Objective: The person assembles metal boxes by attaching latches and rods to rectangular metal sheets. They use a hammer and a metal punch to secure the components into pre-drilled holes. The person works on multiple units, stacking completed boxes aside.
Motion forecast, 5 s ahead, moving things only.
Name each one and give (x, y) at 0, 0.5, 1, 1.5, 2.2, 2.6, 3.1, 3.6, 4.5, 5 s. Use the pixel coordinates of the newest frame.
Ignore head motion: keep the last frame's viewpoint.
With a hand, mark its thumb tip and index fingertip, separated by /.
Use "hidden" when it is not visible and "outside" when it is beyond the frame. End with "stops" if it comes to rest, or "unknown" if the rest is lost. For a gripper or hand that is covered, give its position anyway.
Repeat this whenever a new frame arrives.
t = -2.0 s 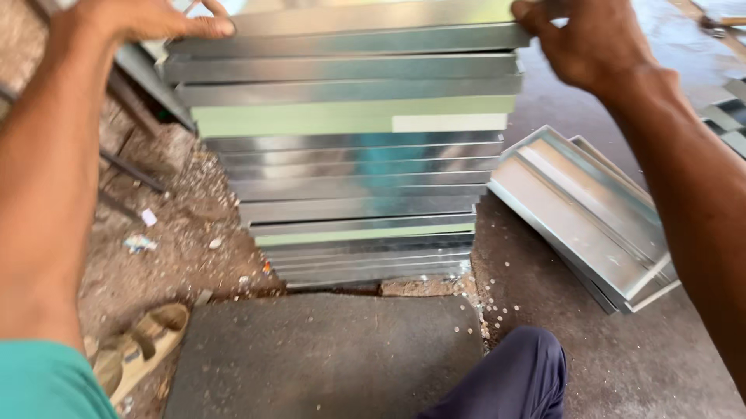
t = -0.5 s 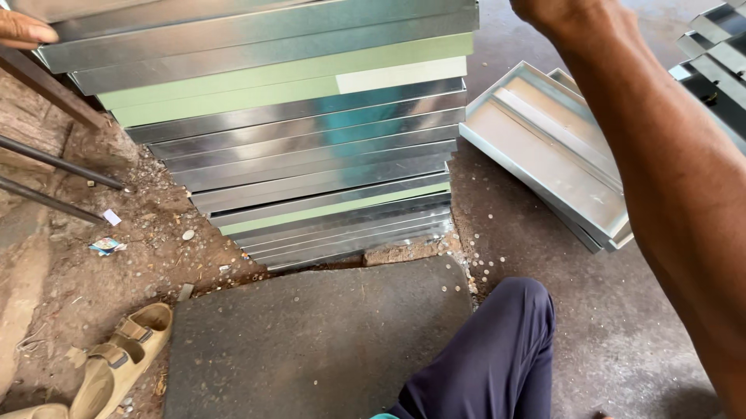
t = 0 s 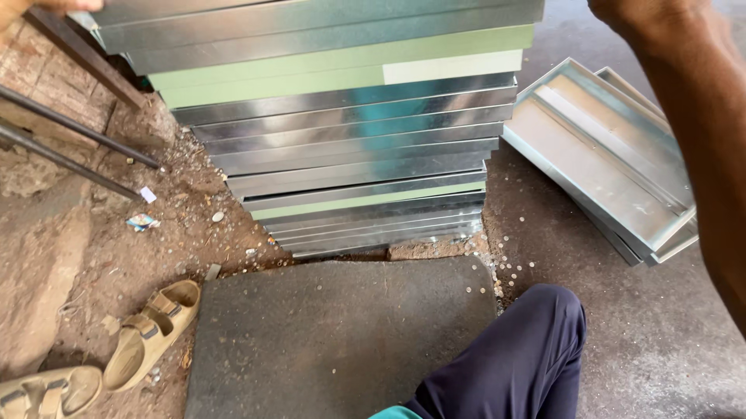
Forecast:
rectangular sheet-metal lid with small holes: (601, 154) (601, 154) (616, 194) outside outside outside outside outside stops
left hand: (111, 77)/(100, 73) (192, 191)/(186, 185) outside/(490, 418) outside outside outside outside outside outside outside
right hand: (488, 40)/(501, 8) (539, 105)/(555, 74) (611, 252)/(612, 235) outside outside outside outside outside outside outside

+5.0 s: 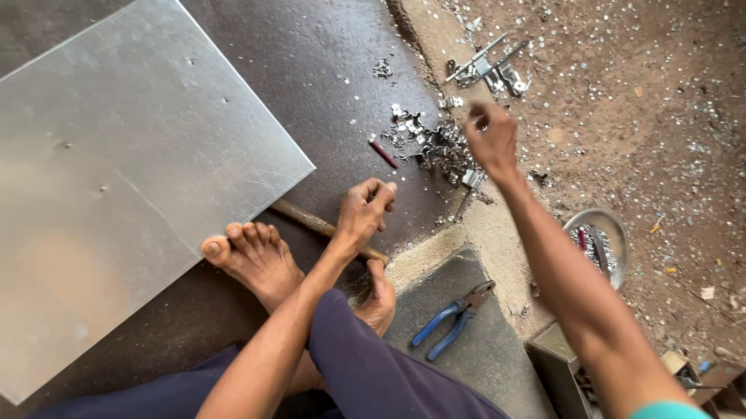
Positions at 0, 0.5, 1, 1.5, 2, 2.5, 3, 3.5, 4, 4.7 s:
wooden-handled ball-peen hammer: (321, 227) (321, 227) (382, 227) (433, 227) (421, 247) (417, 265) stops
metal latch with rod: (470, 189) (470, 189) (470, 189) (470, 189) (470, 189) (479, 170) (471, 178) (389, 174) (427, 182) (440, 171)
small shiny metal bracket: hidden hidden hidden hidden hidden (219, 212) (219, 212) (239, 205) (200, 210) (206, 200)
left hand: (392, 185)/(390, 201) (367, 197)/(354, 216) (300, 211)/(291, 190) (371, 184)/(373, 174) (345, 199)/(347, 192) (210, 229)/(187, 205) outside (212, 234)/(231, 219) (195, 234)/(186, 212) (195, 218)/(183, 203)
right hand: (466, 116)/(465, 106) (480, 84)/(478, 85) (321, 217)/(323, 191) (441, 251)/(444, 232) (426, 263)/(429, 244) (470, 178)/(475, 154) (466, 181)/(472, 152) (410, 197)/(415, 183) (426, 200)/(441, 182) (451, 169)/(458, 183)

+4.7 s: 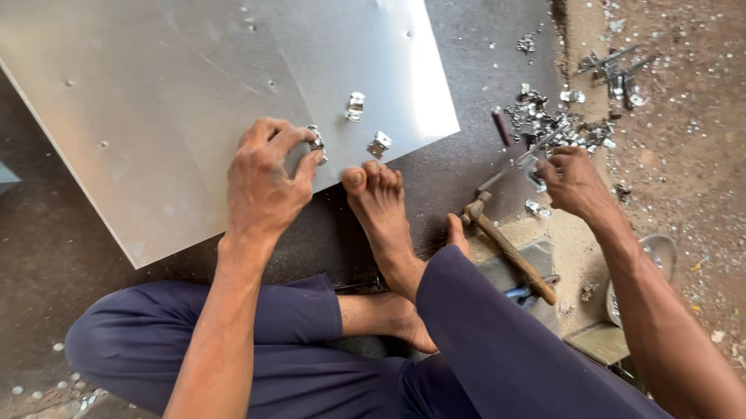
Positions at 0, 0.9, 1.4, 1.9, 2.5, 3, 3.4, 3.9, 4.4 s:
metal latch with rod: (527, 161) (473, 146) (457, 173) (412, 196) (325, 177) (264, 209) (233, 203) (238, 186) (248, 183)
small shiny metal bracket: (316, 142) (380, 169) (414, 185) (370, 218) (321, 148) (294, 184) (292, 187) (291, 177) (289, 172)
small shiny metal bracket: (356, 107) (356, 107) (344, 98) (383, 161) (359, 117) (309, 142) (264, 134) (258, 123) (262, 116)
small shiny metal catch bracket: (380, 144) (380, 144) (380, 144) (373, 163) (363, 188) (342, 201) (323, 156) (317, 153) (317, 151)
left hand: (317, 159)/(310, 141) (381, 178)/(377, 161) (362, 113)/(359, 97) (368, 148)/(366, 135) (358, 198)/(354, 185) (319, 252)/(311, 231) (279, 204)/(271, 188) (282, 195)/(272, 180) (280, 187)/(272, 173)
right hand: (545, 160)/(542, 175) (473, 180)/(457, 177) (466, 190)/(448, 189) (424, 204)/(405, 206) (379, 178)/(362, 166) (341, 186)/(324, 171) (320, 175)/(302, 151) (326, 156)/(296, 143) (330, 151)/(300, 141)

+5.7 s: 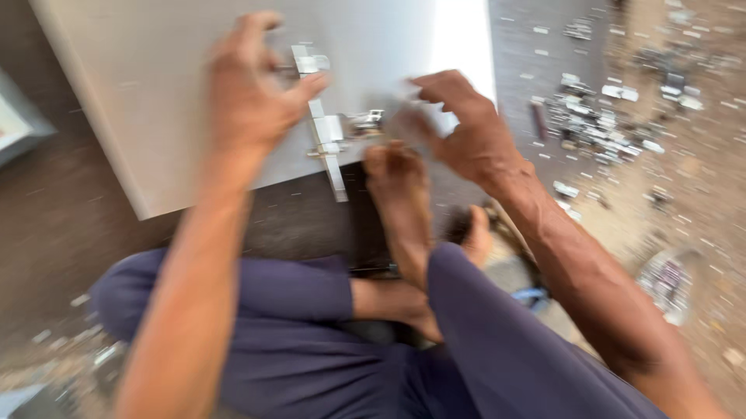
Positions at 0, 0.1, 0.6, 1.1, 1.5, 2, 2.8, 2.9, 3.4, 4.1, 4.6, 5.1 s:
short maroon marker pen: (537, 119) (537, 103) (535, 97) (360, 146) (352, 146) (328, 150) (358, 59) (346, 50) (329, 49) (399, 92) (381, 126) (405, 135)
left hand: (330, 82)/(287, 20) (333, 115)/(299, 31) (336, 139)/(315, 42) (331, 129)/(306, 42) (330, 129)/(305, 39) (330, 126)/(305, 38) (335, 129)/(312, 34) (333, 128)/(314, 35) (329, 122)/(312, 39) (326, 121)/(295, 35) (311, 106)/(294, 90) (357, 142)/(351, 108)
right hand: (431, 115)/(424, 85) (513, 99)/(520, 83) (526, 101)/(537, 86) (351, 152)/(347, 139) (344, 155)/(339, 143) (323, 159)/(319, 147) (352, 63)/(352, 56) (350, 50)/(348, 42) (331, 52)/(324, 41) (412, 83)/(402, 80) (377, 136)/(371, 133) (411, 134)/(409, 126)

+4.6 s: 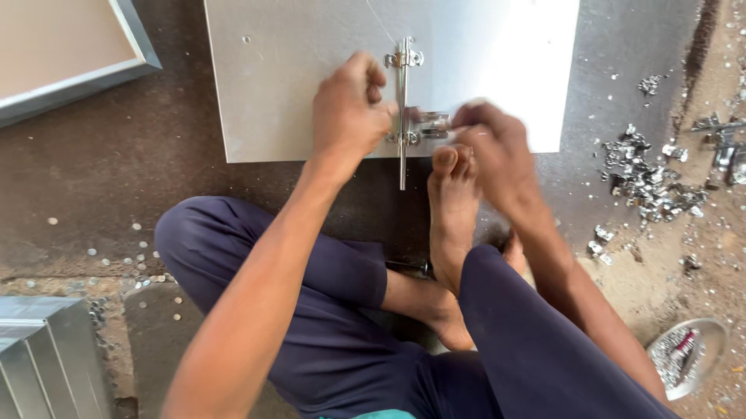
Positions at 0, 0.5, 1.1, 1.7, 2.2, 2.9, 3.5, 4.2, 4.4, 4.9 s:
rectangular sheet-metal lid with small holes: (392, 72) (392, 72) (392, 72) (392, 72) (392, 72) (392, 72) (444, 54) (435, 82) (438, 82) (438, 75)
wooden-handled ball-peen hammer: (571, 285) (571, 285) (571, 285) (571, 285) (571, 285) (571, 285) (571, 285) (571, 285) (571, 285) (565, 269)
metal latch with rod: (406, 115) (392, 109) (387, 110) (387, 111) (381, 114) (391, 186) (378, 195) stops
small shiny metal bracket: (404, 58) (404, 58) (404, 58) (404, 58) (384, 55) hidden hidden hidden hidden hidden
small shiny metal catch bracket: (436, 125) (436, 125) (427, 115) (426, 119) (418, 125) (548, 172) hidden hidden hidden (558, 173)
short maroon marker pen: (457, 126) (475, 139) (444, 131) (442, 115) (495, 193) (539, 171) stops
left hand: (385, 98)/(373, 81) (419, 140)/(422, 107) (420, 133)/(421, 111) (417, 132)/(420, 110) (395, 103)/(377, 42) (400, 199)/(396, 172) (324, 67)/(339, 82) (338, 155)/(348, 159) (378, 206)/(372, 202) (389, 165)/(391, 156)
right hand: (447, 135)/(439, 132) (476, 140)/(477, 132) (438, 137)/(440, 125) (438, 119)/(438, 108) (495, 206)/(504, 184) (556, 170)/(562, 168) (612, 96)/(600, 109) (561, 152)/(554, 159) (565, 162)/(556, 161) (544, 286)/(560, 278)

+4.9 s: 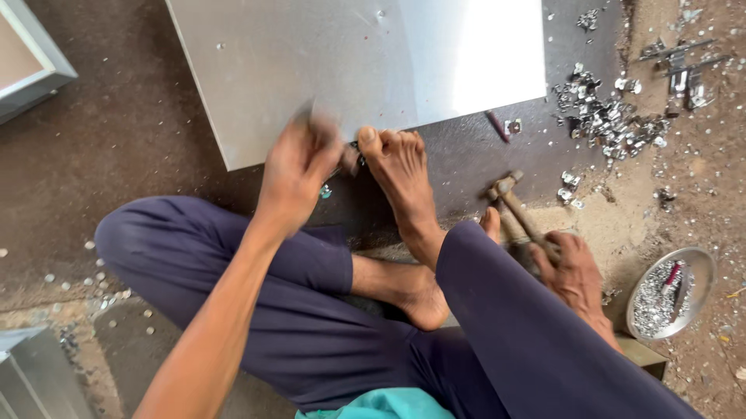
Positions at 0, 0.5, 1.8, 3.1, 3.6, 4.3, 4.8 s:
wooden-handled ball-peen hammer: (530, 227) (516, 187) (717, 164) (625, 136) (687, 134) (645, 143) outside
dark steel punch: (318, 122) (392, 98) (416, 99) (449, 74) (474, 82) (442, 84) (451, 78)
left hand: (339, 153)/(340, 144) (381, 106)/(390, 96) (418, 110)/(418, 96) (448, 76)/(450, 69) (470, 79)/(465, 73) (442, 99)/(448, 75) (448, 96)/(452, 78)
right hand: (532, 249)/(548, 238) (521, 239)/(515, 225) (561, 209)/(556, 212) (537, 204)/(530, 190) (564, 214)/(559, 195) (549, 216)/(539, 206) (539, 200)/(537, 182)

